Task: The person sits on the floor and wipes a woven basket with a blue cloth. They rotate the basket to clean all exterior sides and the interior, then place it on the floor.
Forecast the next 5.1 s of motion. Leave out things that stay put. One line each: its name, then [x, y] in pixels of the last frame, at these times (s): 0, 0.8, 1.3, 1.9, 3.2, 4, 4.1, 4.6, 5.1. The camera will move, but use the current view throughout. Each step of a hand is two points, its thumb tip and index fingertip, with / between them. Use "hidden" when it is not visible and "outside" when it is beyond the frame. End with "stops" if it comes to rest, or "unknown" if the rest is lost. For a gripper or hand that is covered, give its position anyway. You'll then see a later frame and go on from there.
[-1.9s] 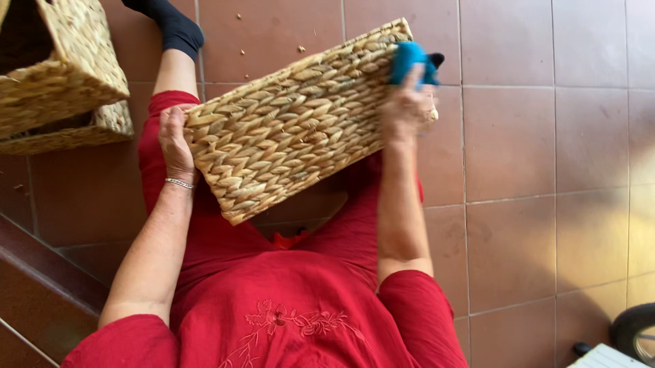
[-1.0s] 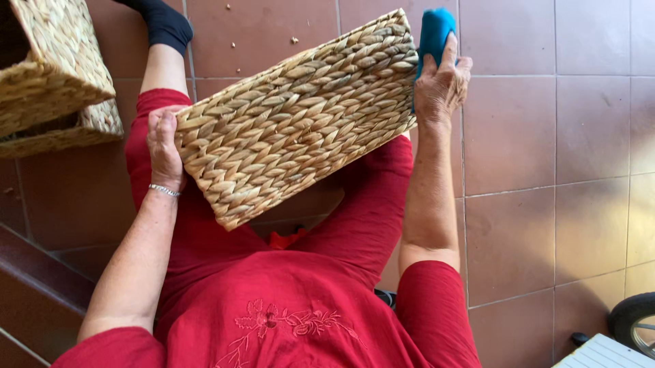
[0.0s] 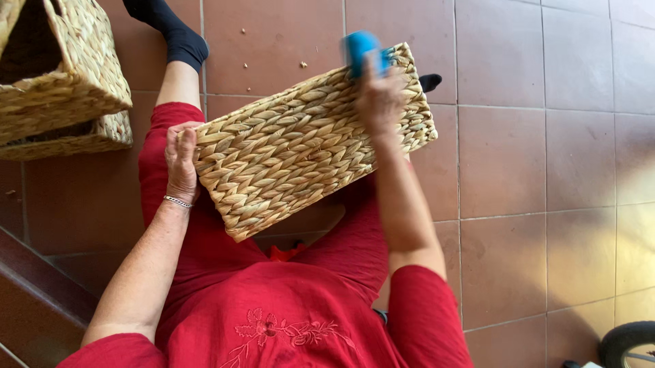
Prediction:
woven rectangular basket: [312, 140] [309, 144] [307, 143] [300, 149] [319, 121] [320, 108] [323, 104] [293, 105] [332, 108]
blue cloth: [364, 54] [269, 162] [384, 119] [389, 142] [410, 140] [300, 183] [337, 166] [377, 143] [435, 158]
left hand: [184, 130]/[196, 129] [168, 130]/[192, 130] [166, 127]/[191, 126] [159, 129]/[184, 128] [184, 103]/[202, 103] [190, 75]/[210, 78] [237, 62]/[231, 48] [287, 23]/outside [422, 92]/[429, 3]
right hand: [372, 75]/[374, 51] [290, 188]/[273, 164] [378, 148]/[393, 122] [383, 165]/[395, 143] [400, 137]/[430, 132] [293, 190]/[315, 158] [328, 178]/[351, 145] [366, 160]/[376, 129] [427, 172]/[424, 146]

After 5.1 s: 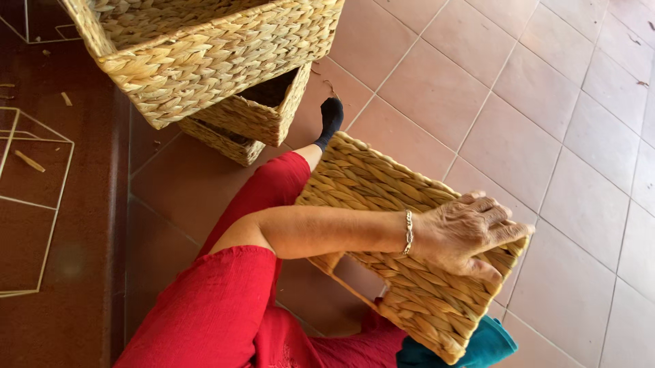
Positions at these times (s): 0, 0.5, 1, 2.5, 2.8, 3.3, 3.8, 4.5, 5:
woven rectangular basket: [409, 245] [448, 282] [419, 300] [434, 299] [422, 297] [449, 312] [435, 304] [428, 278] [444, 260]
blue cloth: [473, 346] outside [539, 340] [378, 270] [550, 317] [369, 297] [558, 320] [571, 296] [404, 230]
left hand: [499, 282]/[531, 228] [423, 228]/[447, 198] [405, 228]/[406, 220] [398, 233]/[404, 227] [409, 251]/[406, 249] [401, 260]/[417, 261] [397, 237]/[412, 241] [412, 215]/[424, 219] [418, 181]/[427, 187]
right hand: [460, 353]/[466, 326] outside [510, 347]/outside [363, 293]/[392, 283] [527, 318]/[567, 333] [356, 321]/[386, 311] [527, 315]/[559, 331] [543, 294]/[578, 305] [386, 256]/[418, 239]

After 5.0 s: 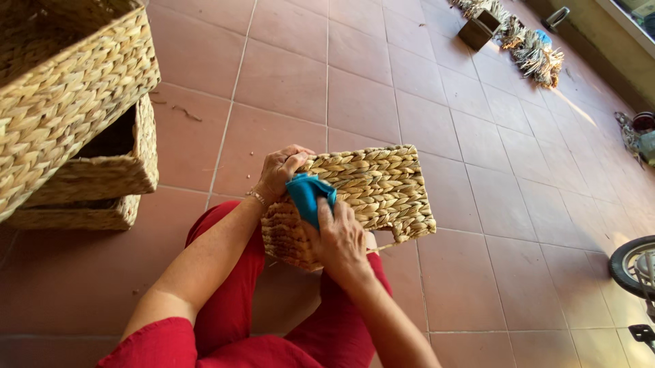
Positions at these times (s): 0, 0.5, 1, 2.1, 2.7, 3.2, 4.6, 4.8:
woven rectangular basket: [350, 204] [329, 203] [355, 185] [359, 203] [360, 210] [338, 192] [318, 167] [323, 169]
blue cloth: [309, 196] [418, 170] [319, 170] [411, 173] [448, 187] [426, 169] [342, 135] [258, 159]
left hand: [302, 155]/[311, 157] [309, 158]/[316, 157] [300, 142]/[316, 150] [256, 183]/[256, 195] [252, 169]/[259, 177] [240, 174]/[220, 170] [244, 156]/[242, 152] [241, 156]/[242, 152]
right hand: [306, 223]/[322, 198] [408, 175]/[429, 173] [306, 201]/[334, 165] [396, 202]/[419, 166] [430, 208]/[448, 183] [412, 184]/[420, 174] [331, 144]/[349, 137] [260, 180]/[268, 157]

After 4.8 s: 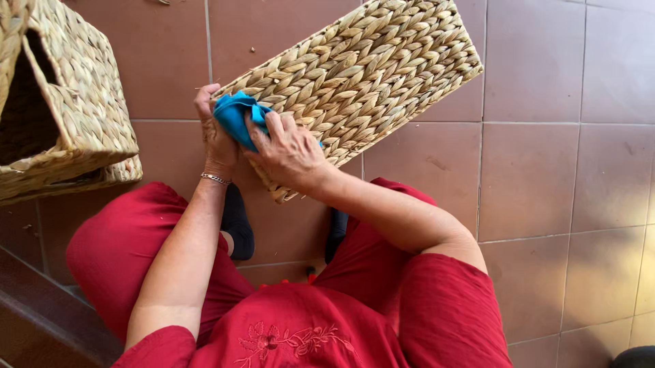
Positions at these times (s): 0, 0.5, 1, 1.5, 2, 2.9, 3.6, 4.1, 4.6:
woven rectangular basket: [348, 94] [341, 93] [350, 91] [349, 100] [353, 88] [345, 88] [346, 86] [351, 93] [353, 108]
blue cloth: [239, 118] [447, 2] [269, 125] [361, 77] [284, 153] [376, 73] [378, 71] [374, 68] [397, 56]
left hand: [217, 100]/[219, 86] [220, 104]/[220, 94] [217, 100]/[220, 89] [228, 97]/[217, 81] [270, 81]/[259, 66] [251, 66]/[250, 67] [247, 66]/[247, 68] [251, 80]/[244, 82] [263, 104]/[249, 86]
right hand: [252, 148]/[253, 112] [432, 7]/outside [295, 141]/[284, 123] [355, 113]/[376, 87] [290, 180]/[294, 144] [372, 86]/[391, 60] [374, 86]/[392, 60] [365, 92]/[387, 63] [395, 82]/[415, 58]

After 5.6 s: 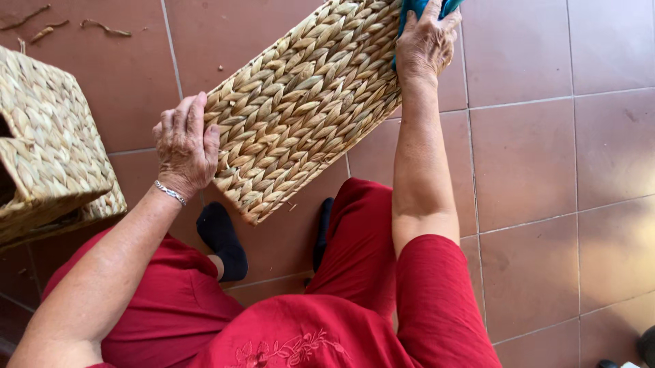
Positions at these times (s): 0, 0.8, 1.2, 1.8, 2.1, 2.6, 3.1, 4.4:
woven rectangular basket: [312, 102] [313, 84] [299, 80] [306, 94] [311, 97] [309, 107] [307, 110] [243, 171]
blue cloth: [425, 14] [366, 58] [310, 100] [426, 62] [420, 75] [305, 176] [285, 205] [388, 184]
left hand: [214, 129]/[200, 94] [221, 110]/[205, 80] [215, 96]/[197, 65] [214, 111]/[199, 79] [213, 110]/[197, 79] [211, 111]/[197, 82] [213, 110]/[159, 78] [258, 124]/outside
right hand: [418, 1]/outside [358, 85]/[373, 52] [309, 130]/[313, 96] [417, 74]/[445, 49] [446, 49]/[427, 49] [314, 155]/[308, 155] [283, 186]/[287, 174] [404, 141]/[375, 136]

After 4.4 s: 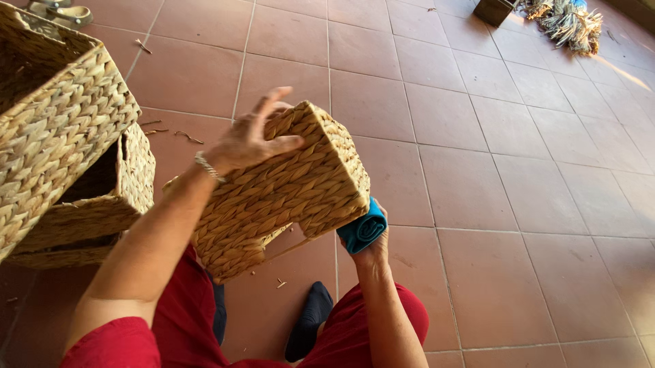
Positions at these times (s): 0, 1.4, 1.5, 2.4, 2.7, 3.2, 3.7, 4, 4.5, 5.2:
woven rectangular basket: [276, 189] [273, 190] [279, 181] [291, 192] [286, 193] [287, 185] [287, 180] [287, 177] [285, 181] [284, 189]
blue cloth: [362, 228] [308, 253] [313, 250] [300, 191] [306, 175] [243, 222] [374, 159] [240, 197] [375, 161] [323, 180]
left hand: [300, 147]/[289, 95] [280, 169]/[277, 132] [269, 165]/[263, 128] [249, 167]/[252, 169] [237, 169]/[245, 174] [232, 164]/[246, 170] [235, 159]/[246, 170] [222, 156]/[239, 165] [230, 163]/[241, 169] [219, 170]/[238, 172]
right hand: [373, 198]/[356, 195] [310, 232]/[309, 230] [315, 230]/[311, 229] [289, 218]/[306, 192] [304, 193]/[314, 174] [245, 244]/[260, 215] [362, 163]/[387, 151] [236, 223]/[249, 194] [365, 164]/[388, 152] [314, 196]/[332, 176]

